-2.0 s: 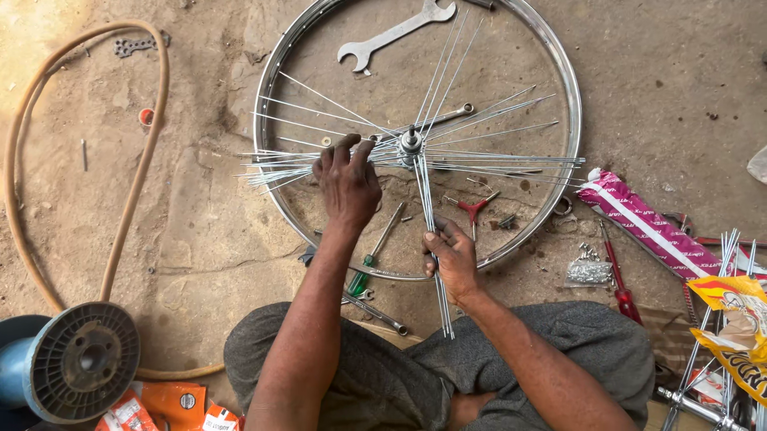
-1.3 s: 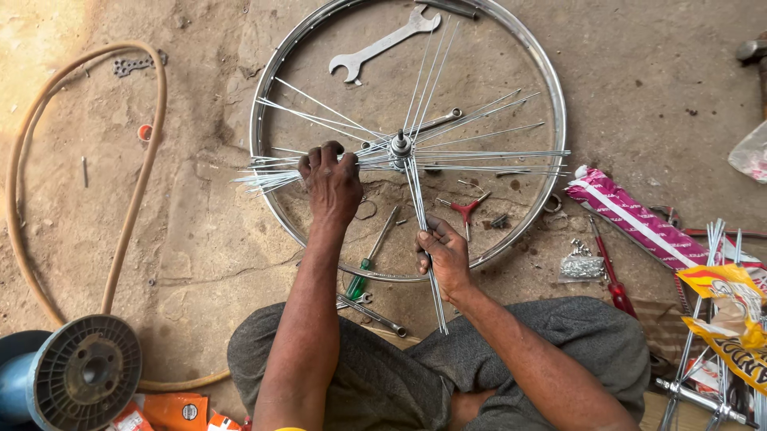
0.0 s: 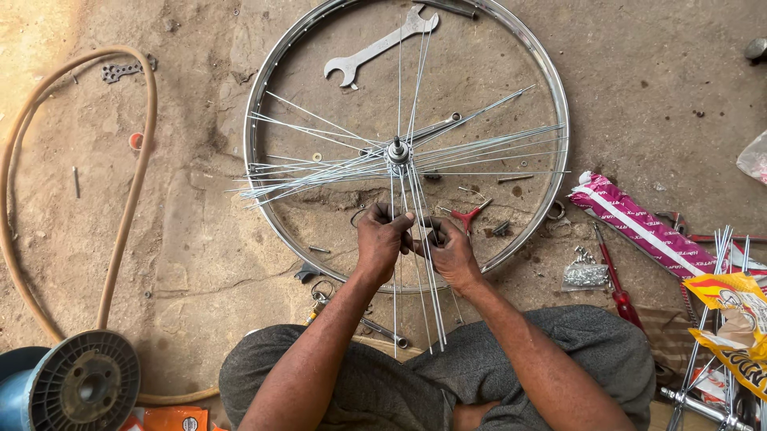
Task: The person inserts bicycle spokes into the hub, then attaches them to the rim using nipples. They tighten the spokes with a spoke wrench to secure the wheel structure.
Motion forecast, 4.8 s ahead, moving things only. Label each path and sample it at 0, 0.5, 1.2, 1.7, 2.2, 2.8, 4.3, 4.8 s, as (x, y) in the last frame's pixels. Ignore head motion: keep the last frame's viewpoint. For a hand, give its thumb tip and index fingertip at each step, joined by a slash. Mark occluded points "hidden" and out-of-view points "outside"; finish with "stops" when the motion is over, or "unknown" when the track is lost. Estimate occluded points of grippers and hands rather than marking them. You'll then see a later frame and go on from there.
silver bicycle rim: (406, 136) (406, 136) (406, 136) (403, 145) (407, 174) (389, 190) (394, 177) (393, 178)
wheel hub with spokes: (398, 154) (399, 153) (397, 161) (398, 152) (410, 158) hidden (410, 168) (409, 169)
left hand: (409, 214)/(397, 215) (411, 206)/(412, 215) (431, 238)/(426, 235) (400, 297)/(398, 304) (402, 317)/(406, 305) (408, 249)/(412, 240) (447, 297)/(438, 308) (447, 298)/(440, 310)
right hand: (413, 241)/(421, 224) (459, 235)/(431, 239) (440, 277)/(441, 278) (427, 264)/(427, 265) (434, 256)/(436, 253) (432, 262)/(434, 260) (472, 271)/(468, 264) (468, 272)/(463, 263)

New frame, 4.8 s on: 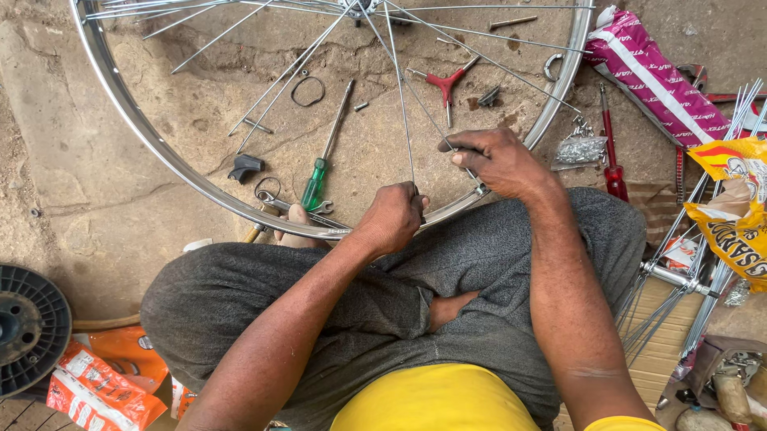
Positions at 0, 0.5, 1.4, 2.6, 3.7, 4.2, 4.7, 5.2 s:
silver bicycle rim: (333, 24) (329, 25) (347, 16) (437, 31) (433, 15) outside outside (399, 98)
wheel hub with spokes: (358, 5) (355, 3) (374, 3) (479, 23) outside outside outside (421, 51)
red-handled screwdriver: (611, 156) (611, 156) (611, 156) (632, 129) (690, 167) stops
small clear bag of spoke nipples: (580, 151) (580, 151) (580, 151) (580, 151) (623, 123) (643, 119) (674, 117) (761, 280)
left hand: (427, 197)/(417, 211) (429, 196)/(418, 210) (441, 198)/(429, 191) (475, 195)/(459, 195) (472, 191)/(457, 193) (472, 187)/(455, 189) (457, 191)/(443, 187) (384, 195)/(382, 173)
right hand: (451, 161)/(445, 148) (453, 160)/(449, 148) (476, 138)/(481, 122) (642, 147)/(655, 130) (613, 135)/(624, 116) (646, 118)/(670, 98) (613, 130)/(618, 123) outside

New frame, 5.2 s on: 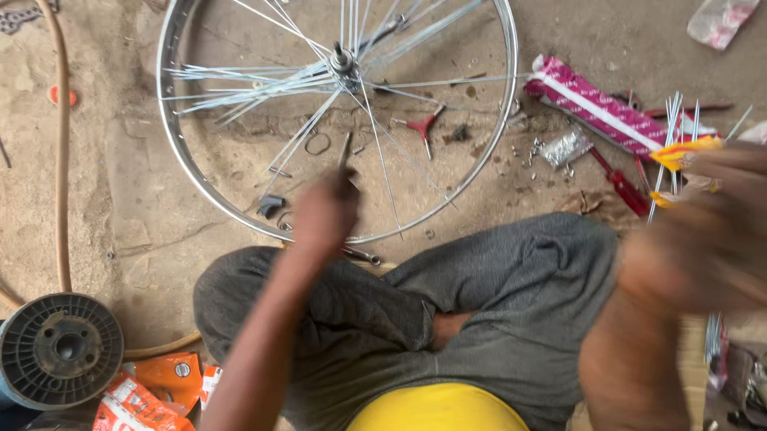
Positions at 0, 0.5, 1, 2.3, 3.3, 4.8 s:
left hand: (353, 192)/(352, 180) (227, 232)/(220, 220) (252, 213)/(247, 207) (400, 174)/(377, 177) (429, 205)/(416, 204) (439, 197)/(431, 201)
right hand: (620, 183)/(637, 178) (456, 233)/(457, 223) (454, 226)/(453, 215) (574, 144)/(574, 118) (538, 169)/(535, 140) (486, 229)/(487, 225)

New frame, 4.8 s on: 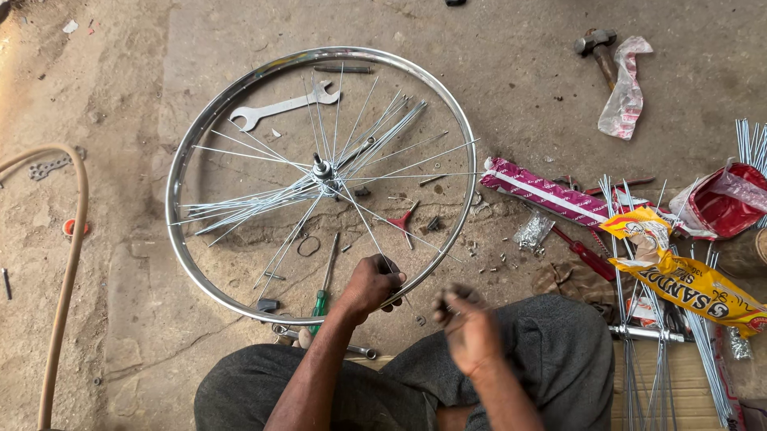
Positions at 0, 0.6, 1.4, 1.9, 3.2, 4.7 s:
wheel hub with spokes: (324, 174) (322, 174) (323, 174) (321, 177) (323, 176) (315, 186)
handful of small metal spoke nipples: (442, 309) (418, 324) (414, 320) (418, 321) (409, 327) hidden
left hand: (404, 274)/(399, 278) (406, 275)/(399, 279) (407, 275)/(397, 279) (407, 276)/(397, 281) (400, 284)/(390, 287) (337, 200)/(328, 206)
right hand: (448, 297)/(449, 294) (420, 317)/(421, 311) (420, 301)/(416, 296) (414, 304)/(413, 290) (416, 301)/(399, 295) (373, 314)/(370, 310)

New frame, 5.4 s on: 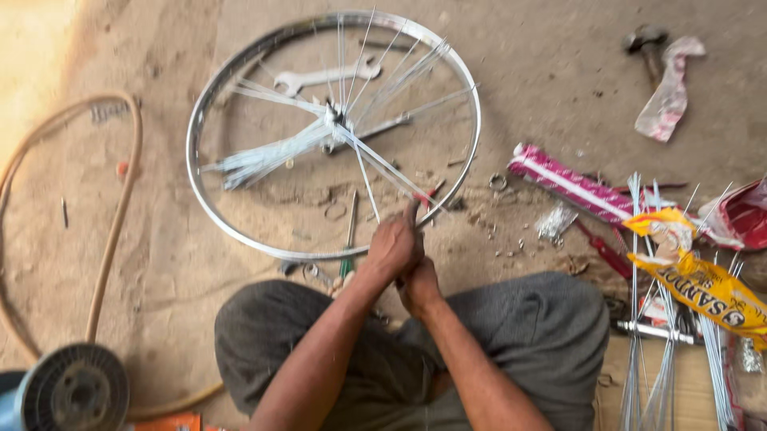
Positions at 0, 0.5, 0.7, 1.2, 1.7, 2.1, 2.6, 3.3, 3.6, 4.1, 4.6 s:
silver bicycle rim: (334, 135) (322, 125) (325, 132) (323, 133) (321, 129) (321, 128) (322, 128) (323, 123) (326, 125) (321, 125) (344, 150)
wheel hub with spokes: (337, 122) (335, 106) (339, 109) (332, 110) (333, 109) (333, 108) (334, 108) (334, 107) (336, 108) (334, 106) (339, 124)
left hand: (417, 230)/(418, 198) (406, 228)/(409, 214) (417, 237)/(407, 214) (410, 226)/(407, 213) (409, 226)/(407, 215) (410, 225)/(407, 214) (408, 225)/(407, 215) (406, 223)/(409, 212) (406, 223)/(410, 214) (428, 243)/(409, 222) (381, 263)/(376, 269)
right hand: (399, 254)/(398, 256) (441, 239)/(437, 231) (448, 233)/(444, 226) (439, 234)/(442, 230) (429, 240)/(430, 233) (426, 238)/(427, 232) (433, 226)/(423, 222) (438, 222)/(424, 215) (442, 220)/(427, 213) (447, 221)/(437, 221) (453, 220)/(451, 223)

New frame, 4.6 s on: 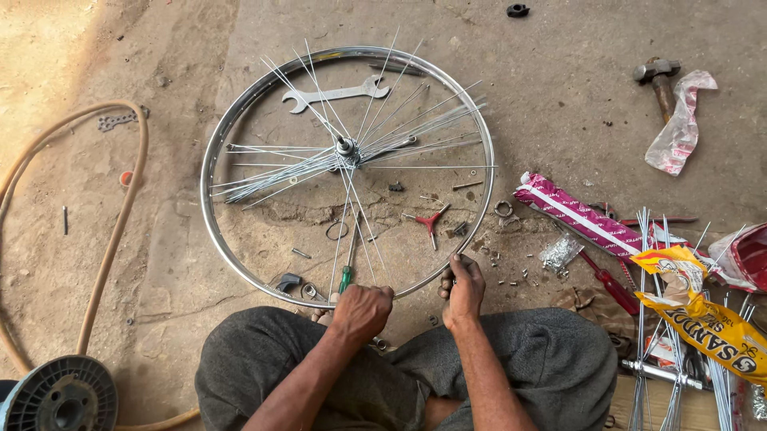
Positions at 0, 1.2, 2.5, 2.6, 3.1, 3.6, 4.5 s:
handful of small metal spoke nipples: hidden hidden (457, 296) (456, 299) (443, 298) (444, 294) (421, 301)
left hand: (379, 295)/(373, 300) (391, 220)/(390, 219) (432, 267)/(424, 271) (430, 266)/(422, 270) (428, 269)/(419, 274) (426, 266)/(417, 271) (424, 261)/(412, 259)
right hand: (456, 255)/(453, 258) (374, 131)/(376, 132) (467, 282)/(461, 272) (465, 282)/(465, 274) (453, 281)/(449, 275) (451, 277)/(448, 274) (426, 286)/(424, 279)

